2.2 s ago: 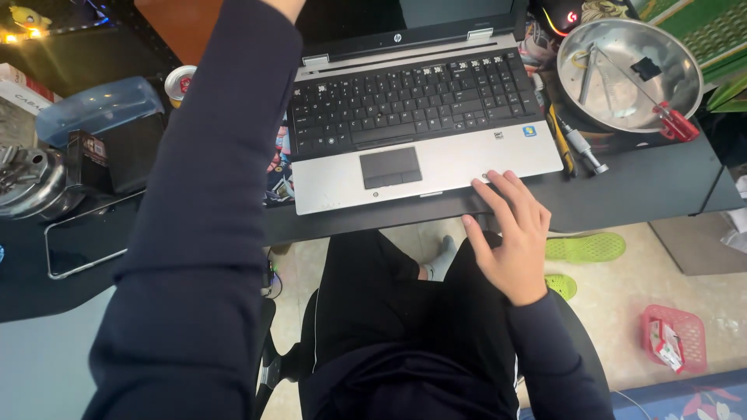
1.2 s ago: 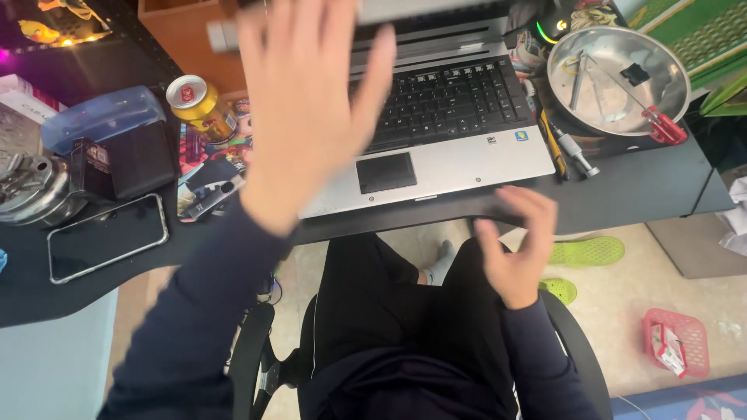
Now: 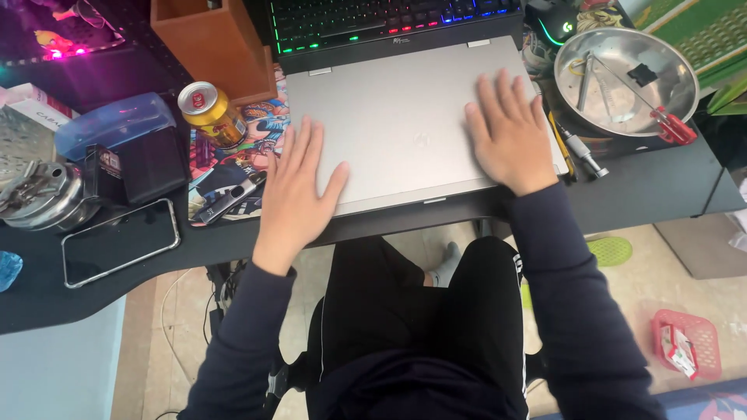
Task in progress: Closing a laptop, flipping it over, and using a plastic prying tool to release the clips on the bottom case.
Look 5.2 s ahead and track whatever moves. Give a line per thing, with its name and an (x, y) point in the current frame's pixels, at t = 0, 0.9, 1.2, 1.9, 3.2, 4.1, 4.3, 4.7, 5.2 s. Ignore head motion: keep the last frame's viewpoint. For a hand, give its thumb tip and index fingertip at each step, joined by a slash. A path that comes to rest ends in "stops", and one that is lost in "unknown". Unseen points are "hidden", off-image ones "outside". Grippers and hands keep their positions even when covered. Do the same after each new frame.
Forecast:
left hand: (346, 165)/(322, 122) (318, 166)/(303, 128) (230, 179)/(206, 141) (261, 178)/(239, 139) (317, 168)/(302, 127) (310, 161)/(299, 120) (311, 156)/(299, 119) (317, 153)/(306, 117) (308, 153)/(305, 123)
right hand: (465, 110)/(477, 78) (439, 126)/(452, 84) (358, 106)/(365, 55) (385, 111)/(395, 62) (438, 137)/(454, 102) (435, 135)/(452, 92) (438, 134)/(453, 86) (450, 125)/(460, 87) (517, 161)/(555, 138)

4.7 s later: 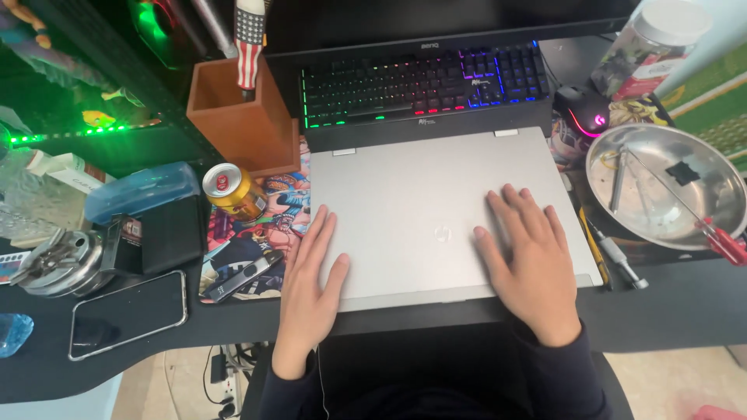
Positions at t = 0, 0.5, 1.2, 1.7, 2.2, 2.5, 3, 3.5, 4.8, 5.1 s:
silver and black HP laptop: (441, 217) (441, 217) (439, 217) (444, 212) (448, 211) (446, 208) (460, 207) (470, 94) (462, 294) (429, 294)
left hand: (345, 255)/(337, 214) (336, 256)/(335, 220) (326, 254)/(336, 228) (334, 246)/(329, 217) (342, 244)/(340, 218) (404, 273)/(360, 213) (479, 250)/(490, 208) (449, 196)/(441, 114) (214, 404)/(269, 288) (275, 338)/(266, 298)
right hand: (482, 235)/(494, 194) (554, 278)/(596, 259) (568, 249)/(587, 260) (612, 252)/(595, 263) (588, 257)/(605, 243) (588, 259)/(606, 251) (597, 268)/(639, 245) (491, 298)/(488, 224) (628, 371)/(611, 331) (570, 338)/(547, 297)

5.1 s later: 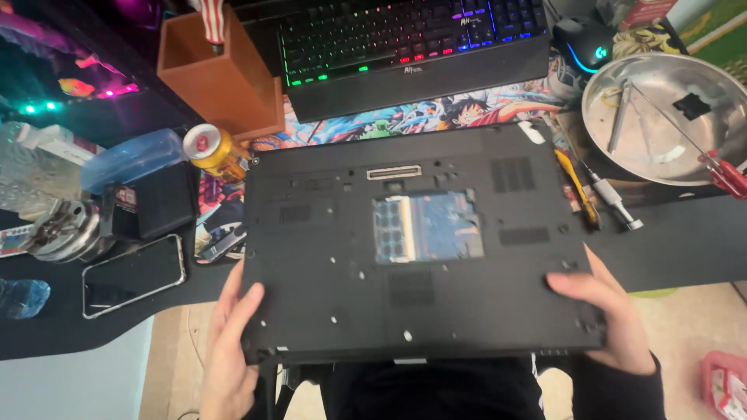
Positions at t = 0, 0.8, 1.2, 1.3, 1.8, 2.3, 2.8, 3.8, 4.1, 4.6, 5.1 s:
silver and black HP laptop: (414, 245) (418, 200) (432, 191) (434, 190) (435, 184) (435, 185) (436, 183) (435, 180) stops
left hand: (258, 289)/(252, 254) (290, 238)/(281, 217) (328, 287)/(293, 211) (331, 294)/(295, 212) (338, 283)/(303, 212) (341, 284)/(299, 215) (344, 287)/(299, 208) (335, 277)/(299, 206) stops
right hand: (552, 280)/(533, 242) (571, 209)/(544, 191) (572, 213)/(559, 183) (576, 213)/(561, 184) (568, 212)/(566, 184) (576, 199)/(570, 182) (586, 191)/(572, 210) (566, 197)/(577, 193) (569, 203)/(578, 193) (578, 202)/(575, 186) (575, 200)/(577, 186)

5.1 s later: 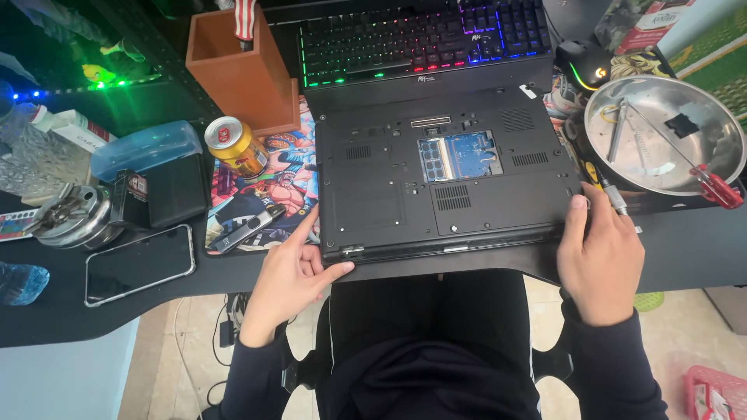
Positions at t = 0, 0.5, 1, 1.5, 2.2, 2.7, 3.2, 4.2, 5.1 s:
yellow-handled tool with black tip: (591, 171) (591, 171) (591, 171) (598, 183) (590, 122) (407, 109) (379, 120) (370, 124) (373, 118)
left hand: (352, 264)/(317, 204) (354, 266)/(323, 212) (354, 266)/(322, 211) (354, 266)/(322, 211) (314, 176)/(318, 157) (289, 76)/(334, 81) (271, 84)/(337, 96) (271, 83)/(341, 97) (277, 85)/(343, 102)
right hand: (582, 203)/(582, 191) (582, 203)/(583, 191) (629, 211)/(628, 207) (613, 223)/(625, 223) (695, 139)/(694, 144) (451, 74)/(429, 86) (402, 109)/(409, 109) (387, 120)/(372, 123) (388, 117)/(375, 122)

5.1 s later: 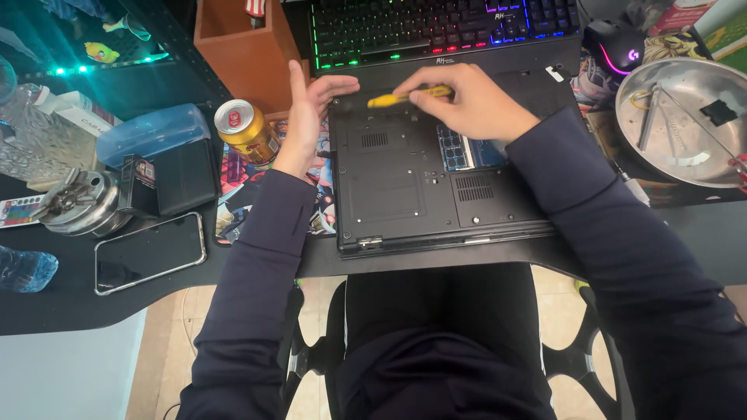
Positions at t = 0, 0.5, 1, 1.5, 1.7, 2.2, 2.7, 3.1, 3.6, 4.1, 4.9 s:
yellow-handled tool with black tip: (394, 99) (399, 100) (399, 110) (376, 141) (373, 165) (379, 154) (377, 164) (381, 181) (372, 191) (384, 183) (397, 163)
left hand: (292, 63)/(360, 83) (310, 68)/(359, 87) (306, 66)/(357, 89) (292, 65)/(352, 92) stops
right hand: (411, 99)/(396, 104) (418, 95)/(402, 100) (420, 98)/(400, 102) (394, 133)/(375, 137) (388, 149)/(368, 154) (397, 142)/(379, 150) (395, 160)/(377, 167) (394, 167)/(376, 177) (386, 183)/(370, 193) (400, 173)/(385, 185) (411, 144)/(393, 153)

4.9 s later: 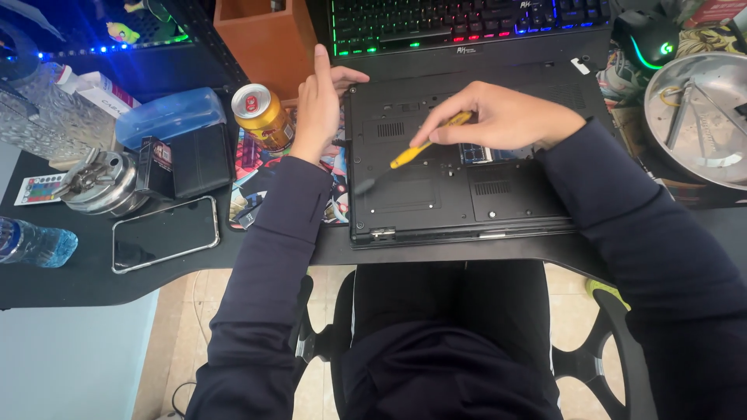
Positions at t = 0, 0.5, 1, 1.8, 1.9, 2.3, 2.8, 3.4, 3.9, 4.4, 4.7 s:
yellow-handled tool with black tip: (413, 153) (414, 129) (412, 112) (415, 100) (417, 90) (420, 93) (418, 85) (419, 85) (416, 89) (410, 99) (416, 82)
right hand: (429, 134)/(410, 142) (432, 112)/(415, 123) (431, 94)/(413, 101) (434, 86)/(416, 94) (435, 81)/(417, 88) (438, 80)/(420, 87) (435, 82)/(418, 87) (438, 77)/(421, 82) (432, 85)/(415, 91) (428, 84)/(411, 90) (434, 82)/(417, 85)

